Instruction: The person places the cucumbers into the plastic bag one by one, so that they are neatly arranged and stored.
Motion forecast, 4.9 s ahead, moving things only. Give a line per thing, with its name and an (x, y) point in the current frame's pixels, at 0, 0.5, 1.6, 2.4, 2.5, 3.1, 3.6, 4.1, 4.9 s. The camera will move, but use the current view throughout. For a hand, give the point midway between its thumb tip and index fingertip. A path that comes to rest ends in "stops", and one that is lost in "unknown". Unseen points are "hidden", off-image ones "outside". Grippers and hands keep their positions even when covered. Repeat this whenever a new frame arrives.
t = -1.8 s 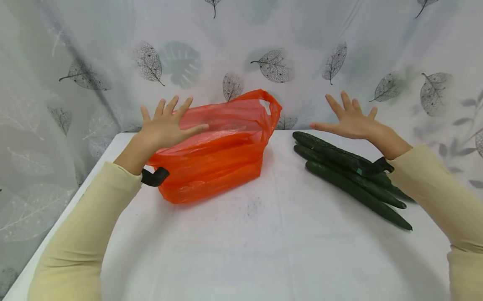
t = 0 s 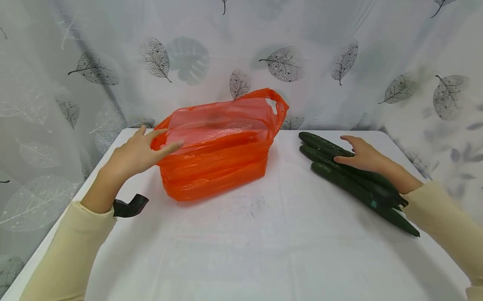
dark green cucumber: (355, 164) (355, 164) (352, 163) (351, 163) (351, 163) (351, 164) (348, 161) (343, 156) (328, 139)
left hand: (176, 136) (175, 144) (170, 148) (169, 148) (170, 148) (168, 146) (169, 148) stops
right hand: (341, 147) (346, 158) (356, 166) (355, 164) (355, 164) (351, 162) (342, 159) (336, 153) (320, 140)

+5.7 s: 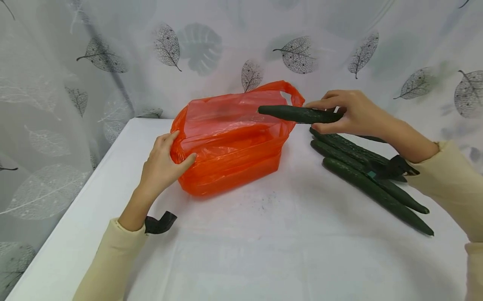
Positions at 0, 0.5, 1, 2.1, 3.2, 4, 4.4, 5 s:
dark green cucumber: (323, 117) (300, 110) (272, 99) (223, 97) (229, 128) (235, 141) (237, 148) (236, 150)
right hand: (313, 120) (291, 110) (265, 100) (220, 97) (225, 129) (232, 143) (231, 151) (228, 152)

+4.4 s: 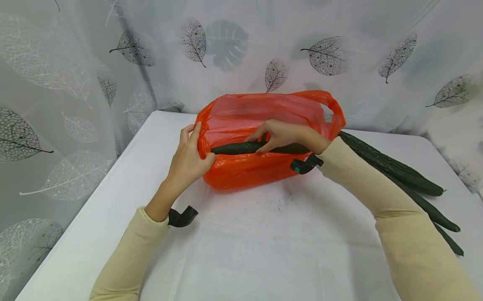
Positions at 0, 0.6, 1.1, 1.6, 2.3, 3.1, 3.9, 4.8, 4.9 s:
dark green cucumber: (260, 147) (258, 149) (256, 154) (257, 158) (264, 158) stops
right hand: (253, 150) (250, 151) (244, 157) (242, 163) (247, 162) (255, 147) (279, 147) (305, 144) (310, 143)

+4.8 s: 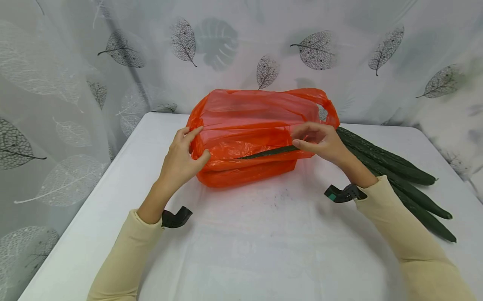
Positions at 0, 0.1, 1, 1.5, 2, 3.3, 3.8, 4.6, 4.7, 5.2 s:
dark green cucumber: (404, 201) (404, 201) (404, 201) (404, 201) (404, 201) (393, 191) (394, 192) (392, 196) (391, 195) (385, 189)
right hand: (296, 140) (301, 139) (340, 141) (353, 147) (370, 152) (367, 168) (367, 175) (364, 180) (365, 179) (361, 176)

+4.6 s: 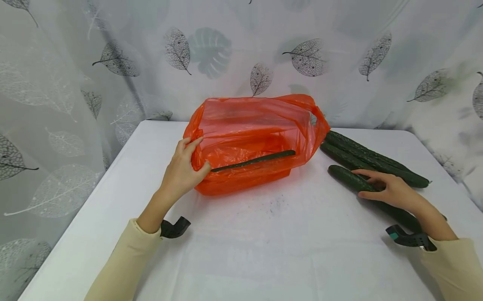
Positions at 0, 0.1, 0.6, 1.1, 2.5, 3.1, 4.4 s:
dark green cucumber: (383, 198) (383, 198) (377, 192) (373, 187) (354, 165) (326, 156) (277, 151)
right hand: (359, 183) (359, 182) (355, 179) (352, 177) (336, 157) (310, 154) (261, 153)

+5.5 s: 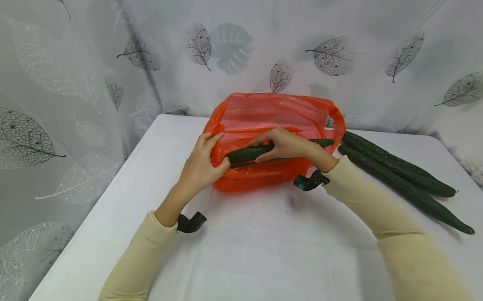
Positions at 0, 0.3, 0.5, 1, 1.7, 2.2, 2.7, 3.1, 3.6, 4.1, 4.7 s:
dark green cucumber: (278, 149) (277, 148) (274, 147) (271, 149) (268, 153) (269, 155) stops
right hand: (254, 155) (251, 156) (249, 156) (248, 155) (247, 155) (248, 157) (255, 157) (258, 153) (265, 154) (276, 155) (299, 151)

